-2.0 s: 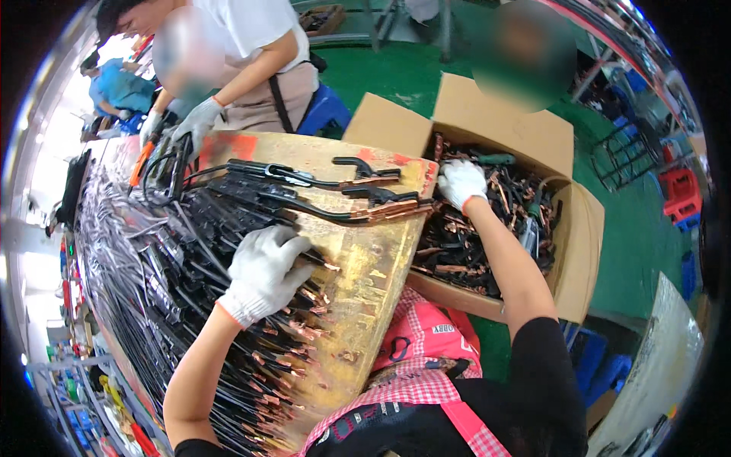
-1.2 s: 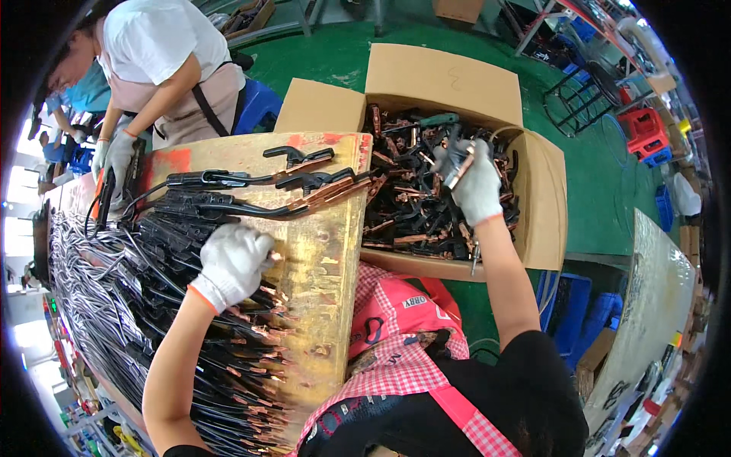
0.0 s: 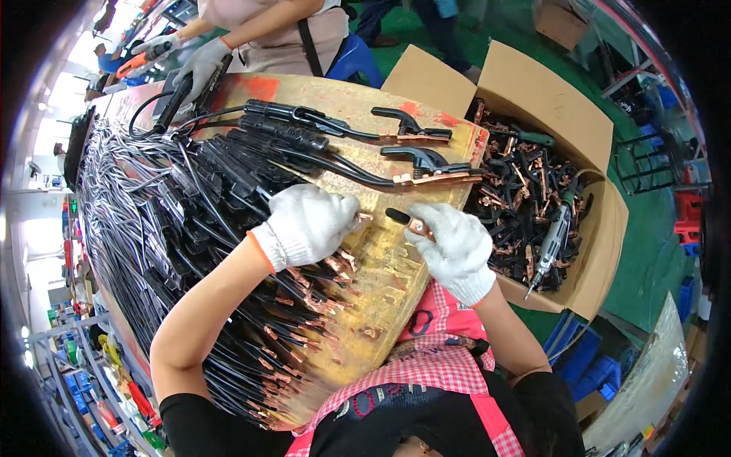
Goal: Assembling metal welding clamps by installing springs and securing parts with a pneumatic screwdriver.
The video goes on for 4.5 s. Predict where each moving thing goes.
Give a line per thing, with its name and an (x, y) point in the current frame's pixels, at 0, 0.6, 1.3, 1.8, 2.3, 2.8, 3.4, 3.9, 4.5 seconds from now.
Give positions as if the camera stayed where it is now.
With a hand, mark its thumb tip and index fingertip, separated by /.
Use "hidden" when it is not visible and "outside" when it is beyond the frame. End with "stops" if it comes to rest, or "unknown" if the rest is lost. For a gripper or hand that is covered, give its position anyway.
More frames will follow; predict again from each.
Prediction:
silver pneumatic screwdriver: (555, 238) (555, 238) (555, 238) (555, 238) (555, 238) (555, 238) (554, 233) (526, 188) (478, 161)
copper clamp with black lever: (419, 226) (420, 225) (386, 216) (376, 224) (371, 218) (362, 219) (387, 220) (395, 213) (404, 217)
left hand: (346, 222)/(339, 214) (357, 217)/(357, 211) (358, 218)/(357, 212) (360, 229)/(352, 231) (334, 227)/(334, 218) (339, 233)/(341, 214) (362, 225)/(364, 203) (370, 219)/(366, 199) (364, 221)/(364, 207)
right hand: (412, 236)/(417, 213) (410, 234)/(416, 211) (375, 226)/(380, 205) (374, 235)/(377, 219) (366, 227)/(375, 212) (360, 230)/(364, 210) (544, 233)/(570, 221) (517, 187)/(511, 152) (440, 141)/(438, 99)

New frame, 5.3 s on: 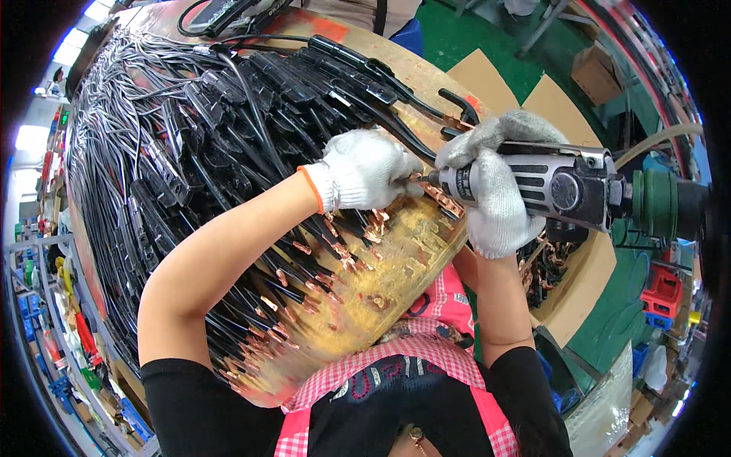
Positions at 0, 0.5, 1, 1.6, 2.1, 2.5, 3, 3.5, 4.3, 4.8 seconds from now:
silver pneumatic screwdriver: (546, 186) (570, 182) (591, 240) (586, 256) (559, 250) (558, 270) stops
copper clamp with black lever: (442, 200) (439, 201) (434, 194) (439, 185) (462, 151) stops
copper clamp with black lever: hidden hidden hidden hidden hidden hidden (563, 217) (476, 223) (450, 219) (449, 220)
black cable with handle sleeve: (409, 179) (403, 175) (384, 168) (382, 157) (406, 140) stops
black cable with handle sleeve: hidden hidden hidden hidden hidden hidden (391, 165) (433, 200) (438, 210) (434, 210)
left hand: (416, 193)/(408, 174) (410, 191)/(410, 173) (402, 184)/(402, 168) (400, 165)/(400, 149) (421, 158)/(429, 124) (371, 160)/(370, 145) (383, 158)/(380, 146) (426, 211)/(437, 194) (437, 212)/(431, 204) (426, 213)/(423, 208)
right hand: (461, 155)/(477, 121) (494, 140)/(504, 115) (587, 213)/(566, 172) (576, 235)/(559, 210) (545, 238)/(561, 232) (532, 210)/(536, 206) (584, 216)/(572, 208) (463, 230)/(471, 210) (438, 228)/(448, 206) (437, 231)/(446, 209)

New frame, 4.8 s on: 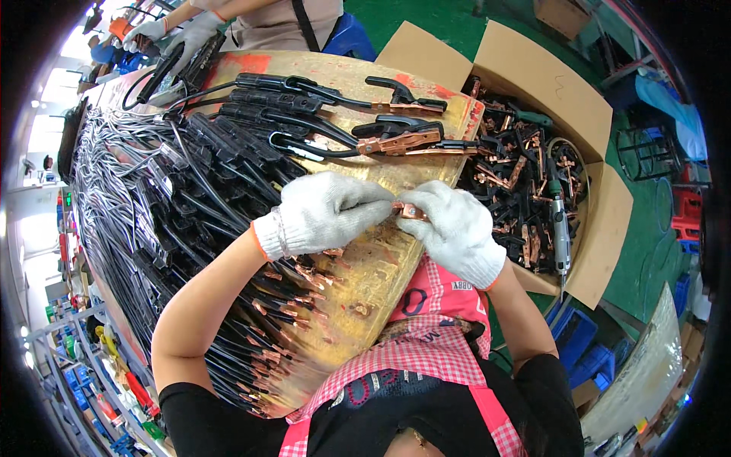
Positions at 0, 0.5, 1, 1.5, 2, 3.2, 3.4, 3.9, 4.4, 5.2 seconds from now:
silver pneumatic screwdriver: (561, 228) (561, 228) (561, 228) (561, 228) (561, 228) (571, 177) (576, 174) (531, 158) (530, 165) (558, 217)
copper clamp with black lever: (412, 211) (403, 217) (396, 209) (390, 201) (386, 202) (424, 196) stops
black cable with handle sleeve: (391, 207) (387, 214) (383, 208) (379, 200) (367, 200) (380, 191) (383, 191) (392, 190) stops
left hand: (380, 213)/(381, 207) (379, 223)/(379, 214) (381, 217)/(373, 223) (374, 212)/(365, 205) (356, 210)/(345, 204) (396, 198)/(392, 178) (396, 196)/(389, 183) (399, 202)/(391, 185) (397, 202)/(394, 184) (405, 200)/(400, 186)
right hand: (402, 226)/(406, 201) (399, 231)/(402, 207) (394, 220)/(394, 202) (385, 213)/(396, 198) (381, 213)/(389, 196) (559, 146)/(544, 121) (524, 126)/(527, 85) (480, 133)/(493, 88) (449, 149)/(462, 109) (556, 189)/(551, 191)

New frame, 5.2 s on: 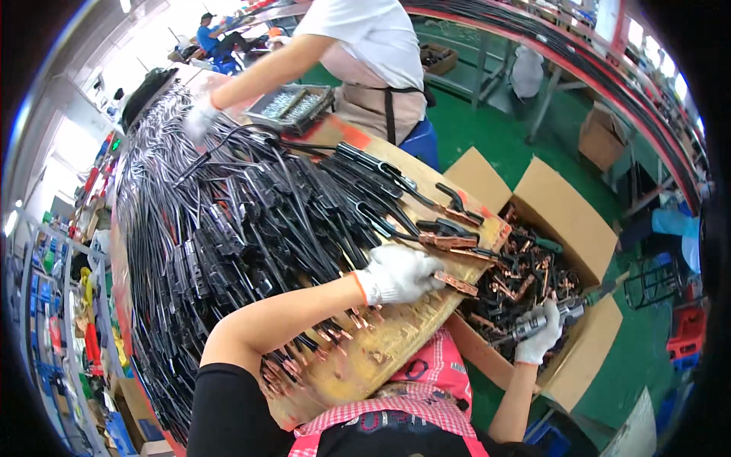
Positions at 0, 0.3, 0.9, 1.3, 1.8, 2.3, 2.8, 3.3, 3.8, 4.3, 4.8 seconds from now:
silver pneumatic screwdriver: (548, 319) (545, 316) (538, 327) (576, 314) (592, 356) (579, 358) (578, 355) (559, 353) (575, 383) stops
copper clamp with black lever: (456, 283) (458, 282) (459, 282) (447, 280) (445, 280) (445, 279) (445, 280) (474, 237) (451, 265) (465, 279) (465, 279)
black cable with handle sleeve: (429, 273) (432, 273) (432, 272) (414, 269) (411, 268) (409, 269) (410, 269) (431, 234) (417, 258) (421, 252) (421, 252)
left hand: (438, 284)/(436, 273) (443, 284)/(438, 273) (442, 280)/(436, 271) (429, 280)/(431, 264) (426, 278)/(428, 265) (426, 279)/(430, 263) (427, 279)/(428, 265) (446, 242)/(453, 224) (431, 269)/(441, 255) (432, 283)/(460, 264) (421, 304)/(445, 298)
right hand: (552, 299)/(548, 301) (548, 301)/(544, 303) (551, 302)/(541, 299) (582, 296)/(572, 301) (610, 356)/(600, 354) (595, 358)/(584, 357) (595, 352)/(584, 353) (580, 341)/(568, 345) (586, 391)/(581, 386) (590, 383)/(579, 383) (587, 384)/(579, 381)

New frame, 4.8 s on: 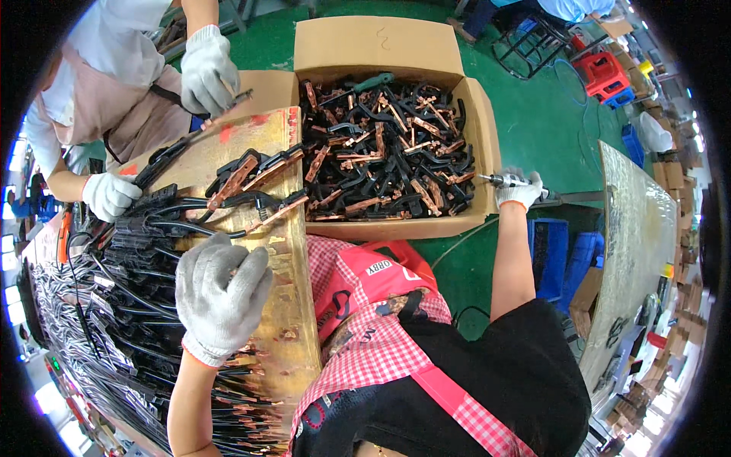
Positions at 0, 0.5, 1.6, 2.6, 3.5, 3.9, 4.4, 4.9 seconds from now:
silver pneumatic screwdriver: (514, 183) (496, 185) (442, 168) stops
copper clamp with black lever: (233, 181) (233, 181) (233, 181) (264, 141) (266, 159) stops
copper clamp with black lever: (274, 211) (274, 211) hidden (225, 176) (241, 199) stops
copper clamp with black lever: hidden hidden hidden hidden (365, 142) (283, 257) (278, 231) (246, 230)
black cable with handle sleeve: (211, 232) (211, 232) hidden (197, 214) (191, 224) stops
black cable with handle sleeve: hidden hidden hidden hidden (184, 287) (184, 287) (193, 250) (189, 249)
left hand: (257, 273)/(261, 254) (278, 282)/(279, 269) (262, 222)/(243, 188) (218, 206)/(205, 193) (251, 312)/(239, 292) (218, 292)/(211, 290) (222, 249)/(221, 232) (223, 246)/(224, 233)
right hand: (534, 173)/(523, 176) (504, 159)/(498, 172) (355, 167)/(357, 155) (285, 158)/(286, 128) (347, 140)/(348, 124) (288, 264)/(272, 250) (275, 247)/(275, 218) (250, 246)/(241, 222)

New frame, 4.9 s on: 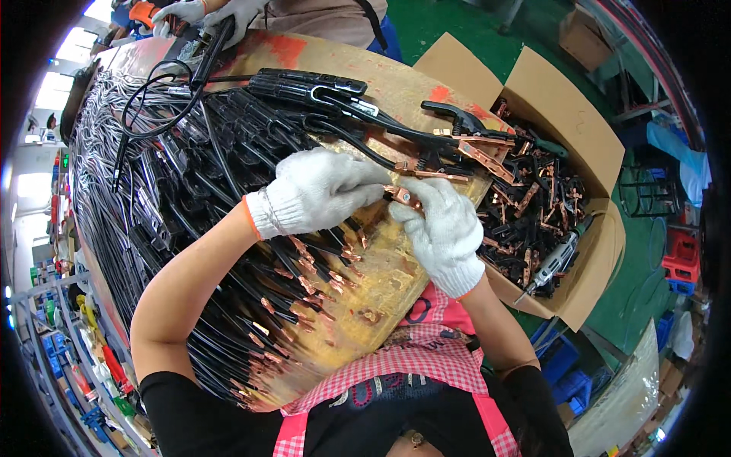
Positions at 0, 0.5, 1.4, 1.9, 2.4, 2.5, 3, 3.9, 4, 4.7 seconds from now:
copper clamp with black lever: (404, 197) (402, 197) (433, 252) (436, 223) (403, 201) (404, 202) (398, 206) (378, 202) (377, 202) (373, 199)
black cable with handle sleeve: (380, 189) (384, 187) (380, 186) (381, 185) (374, 196) (373, 198) (370, 202) (377, 189) (375, 190) (370, 191)
left hand: (374, 195)/(379, 182) (372, 193)/(375, 182) (371, 188)/(376, 180) (370, 190)/(373, 183) (374, 199)/(375, 192) (375, 200)/(376, 193) (378, 207)/(372, 206) (359, 205)/(349, 204) (357, 206)/(349, 199) (350, 211)/(343, 198)
right hand: (394, 213)/(406, 186) (396, 210)/(405, 179) (437, 211)/(426, 211) (416, 238)/(422, 212) (394, 217)/(400, 190) (394, 217)/(400, 190) (397, 223)/(398, 192) (375, 215)/(383, 201) (374, 214)/(383, 200) (371, 214)/(376, 195)

